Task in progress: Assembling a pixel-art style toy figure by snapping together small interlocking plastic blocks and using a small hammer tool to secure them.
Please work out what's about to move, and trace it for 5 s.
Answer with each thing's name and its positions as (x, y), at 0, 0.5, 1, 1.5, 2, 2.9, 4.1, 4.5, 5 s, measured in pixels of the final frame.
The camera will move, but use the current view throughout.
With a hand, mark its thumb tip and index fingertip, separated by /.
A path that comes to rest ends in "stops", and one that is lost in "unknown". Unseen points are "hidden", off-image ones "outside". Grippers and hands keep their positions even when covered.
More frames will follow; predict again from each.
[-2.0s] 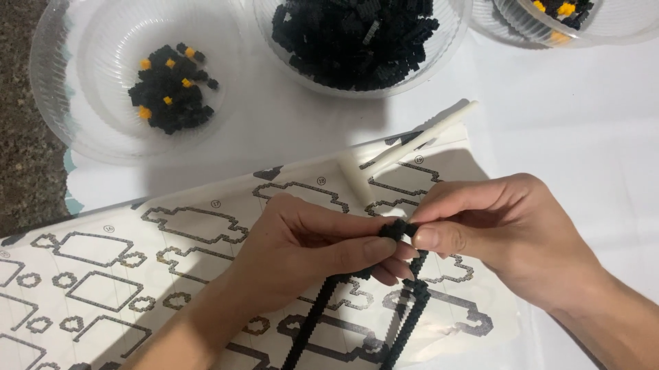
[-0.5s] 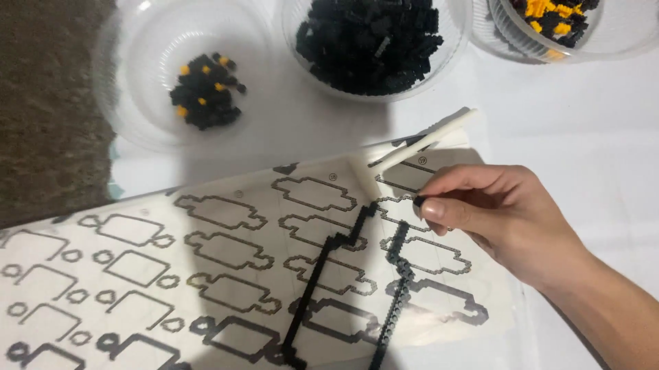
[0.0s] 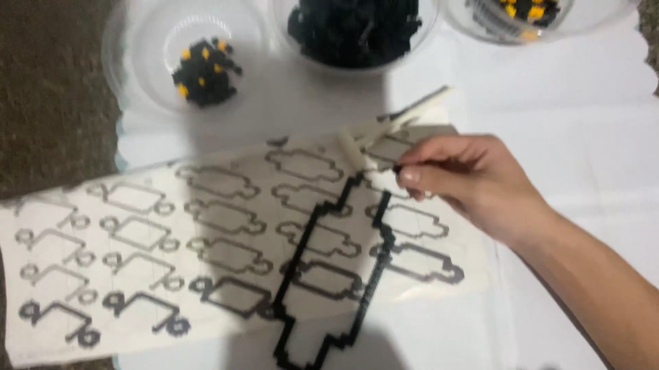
black block outline frame: (332, 277) (332, 277) (322, 274) (326, 288) (326, 271) (324, 271) stops
small black block: (397, 169) (396, 173) (397, 169) (397, 176) (382, 201) (381, 200) (379, 203) stops
right hand: (407, 179)/(399, 173) (405, 179)/(396, 177) (404, 177)/(399, 168) (404, 186)/(398, 174) (391, 207)/(382, 191) (387, 207)/(378, 189) (384, 210)/(376, 195) (385, 213)/(377, 200) (385, 212)/(376, 200)

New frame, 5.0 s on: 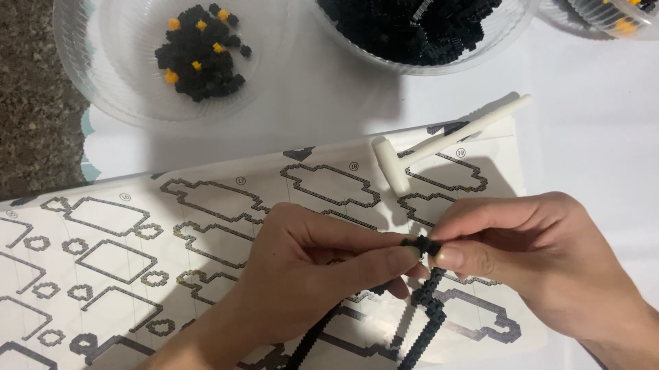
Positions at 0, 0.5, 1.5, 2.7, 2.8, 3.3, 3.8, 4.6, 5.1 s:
black block outline frame: (362, 337) (362, 334) (352, 337) (350, 357) outside outside stops
small white hammer: (445, 141) (445, 141) (445, 141) (445, 141) (445, 141) (458, 131) (516, 182) (481, 215) (501, 237)
small black block: (432, 248) (431, 245) (423, 238) hidden hidden hidden hidden hidden hidden
left hand: (404, 261)/(416, 245) (405, 260)/(417, 246) (404, 254)/(410, 238) (421, 296)/(424, 253) (428, 309)/(420, 264) (394, 358)/(341, 252) (386, 351)/(334, 253) (381, 334)/(333, 247) (385, 331)/(337, 244)
right hand: (438, 257)/(426, 240) (437, 255)/(421, 235) (429, 246)/(415, 240) (492, 213)/(491, 181) (491, 188)/(498, 133) (550, 134)/(569, 127) (601, 147)/(585, 188) (569, 165)/(569, 201) (556, 167)/(545, 197)

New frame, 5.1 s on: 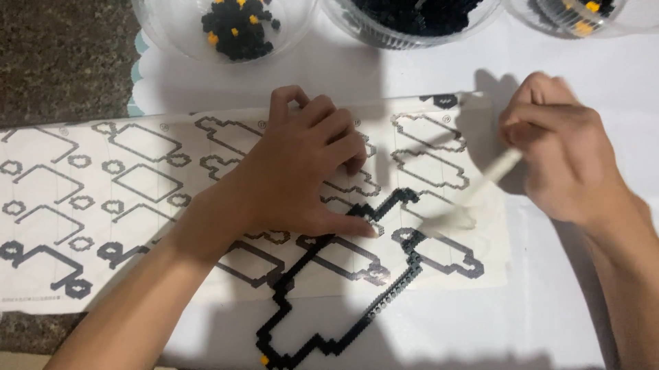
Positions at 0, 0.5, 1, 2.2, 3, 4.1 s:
black block outline frame: (342, 277) (342, 277) (347, 269) (333, 260) (354, 261) (351, 264)
small white hammer: (476, 191) (483, 172) (501, 109) (469, 118) (470, 117) (528, 153)
left hand: (376, 240)/(343, 170) (375, 241)/(341, 171) (385, 219)/(359, 184) (365, 224)/(364, 215) (408, 234)/(409, 223) (412, 243)/(395, 226)
right hand: (518, 124)/(510, 152) (545, 114)/(528, 140) (578, 81)/(552, 107) (554, 74)/(563, 119) (555, 76)/(562, 128) (565, 96)/(592, 113)

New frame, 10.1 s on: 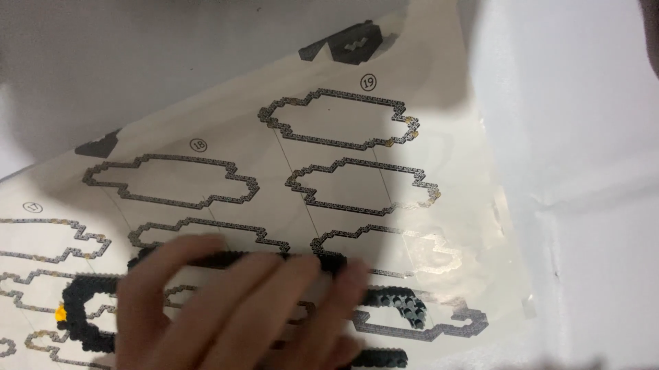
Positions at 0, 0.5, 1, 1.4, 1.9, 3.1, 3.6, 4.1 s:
black block outline frame: (242, 313) (229, 319) (221, 360) outside outside outside outside outside
short black block strip: hidden hidden hidden hidden hidden (228, 321) (338, 87) (329, 61)
left hand: (363, 308)/(353, 274) (337, 306)/(319, 250) (339, 337)/(308, 279) outside outside unknown

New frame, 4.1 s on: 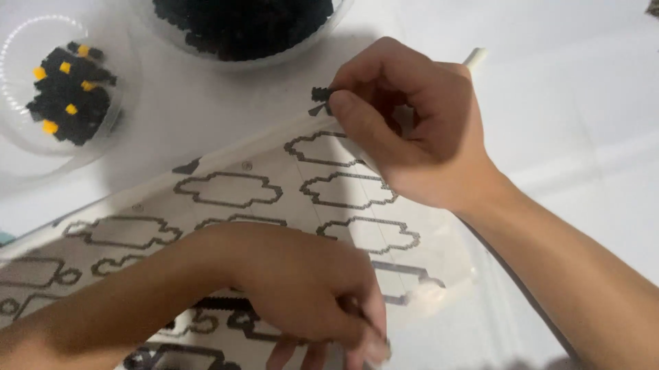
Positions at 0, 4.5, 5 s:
black block outline frame: (242, 344) hidden (255, 324)
short black block strip: (322, 96) hidden (284, 150)
left hand: (383, 353)/outside (170, 309)/(216, 299) (242, 248)/(267, 241)

